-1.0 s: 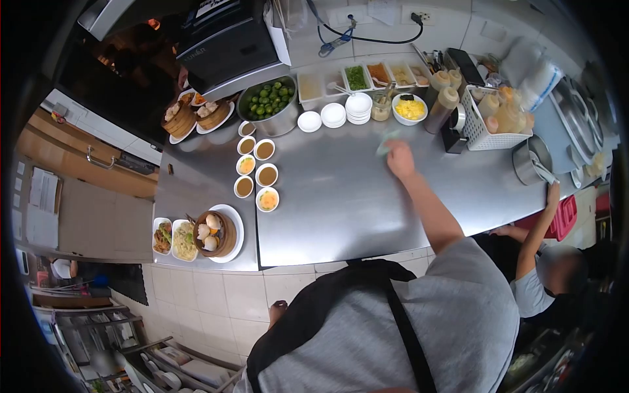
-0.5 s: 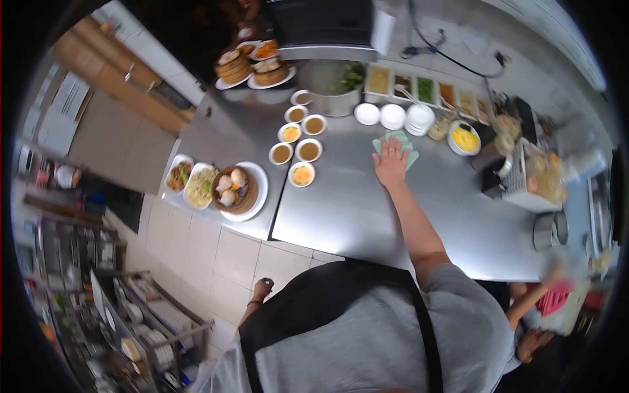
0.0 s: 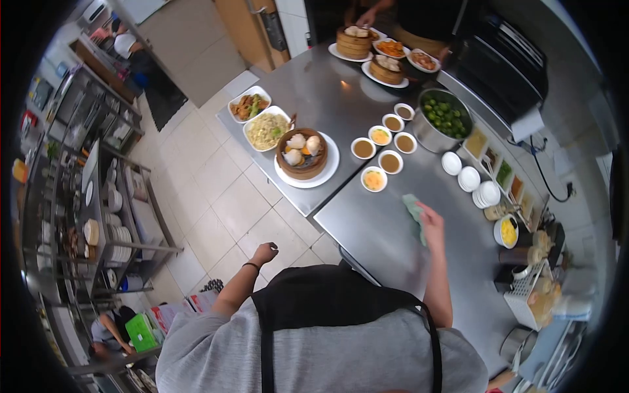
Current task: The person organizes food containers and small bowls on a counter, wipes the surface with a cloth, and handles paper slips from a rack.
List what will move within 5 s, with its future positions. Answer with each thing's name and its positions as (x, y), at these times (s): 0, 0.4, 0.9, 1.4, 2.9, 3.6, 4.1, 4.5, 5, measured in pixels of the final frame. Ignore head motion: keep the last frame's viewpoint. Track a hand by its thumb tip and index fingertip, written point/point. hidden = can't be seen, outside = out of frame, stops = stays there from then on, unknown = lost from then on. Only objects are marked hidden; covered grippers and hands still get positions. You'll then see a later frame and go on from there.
green cloth: (416, 214) (362, 164) (321, 108) (271, 72) (240, 179) (273, 131) (245, 172) (286, 180) (325, 143)
square dish of fried meat and lettuce: (250, 105) (250, 105) (250, 105) (250, 105) (250, 105) (268, 88) (282, 80) stops
square dish of fried rice: (267, 129) (267, 129) (267, 129) (267, 129) (267, 129) (296, 108) (305, 99) stops
bamboo dumpling steamer on white plate: (304, 155) (304, 155) (304, 155) (304, 155) (304, 155) (304, 155) (304, 155) (313, 153) (339, 125)
small brown clip: (306, 74) (306, 74) (306, 74) (306, 74) (306, 74) (306, 74) (306, 74) (285, 72) (258, 70)
left hand: (277, 249)/(276, 246) (238, 259)/(238, 259) (199, 239)/(200, 240) (195, 210)/(196, 211) (219, 106)/(225, 102) (250, 89)/(257, 84) (270, 68)/(275, 67) (307, 66)/(312, 63) (313, 63)/(314, 61)
right hand: (423, 210)/(421, 201) (393, 143)/(385, 149) (329, 87)/(339, 90) (277, 81)/(280, 80) (250, 177)/(260, 179) (296, 129)/(299, 129) (266, 165)/(264, 167) (309, 182)/(307, 181) (331, 147)/(344, 149)

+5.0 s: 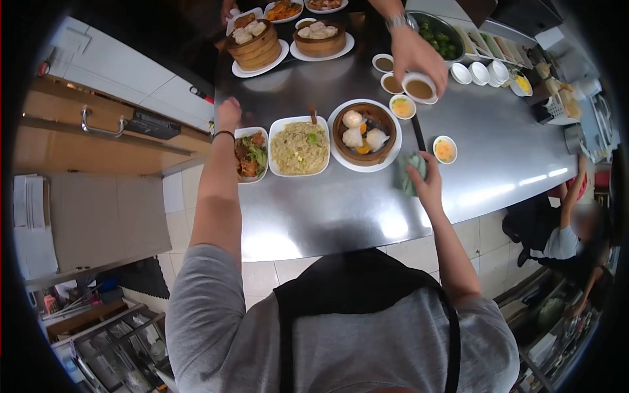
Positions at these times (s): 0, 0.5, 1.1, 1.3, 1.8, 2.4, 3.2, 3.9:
green cloth: (411, 172) (306, 199) (260, 262) (373, 248) (461, 273) (534, 215) (565, 149) (589, 140)
small brown clip: (204, 178) (187, 221) (235, 285) (278, 281) (399, 283) (502, 222) (506, 137) (511, 94)
left hand: (237, 104)/(234, 101) (184, 214)/(184, 212) (237, 282)/(235, 278) (278, 274)/(277, 269) (398, 275)/(396, 269) (498, 216)/(495, 212) (498, 133)/(494, 128) (514, 152)/(513, 143)
right hand: (409, 166)/(415, 155) (310, 216)/(310, 189) (275, 259)/(266, 244) (371, 249)/(375, 232) (465, 262)/(464, 255) (519, 214)/(518, 209) (556, 150)/(559, 145) (577, 82)/(574, 75)

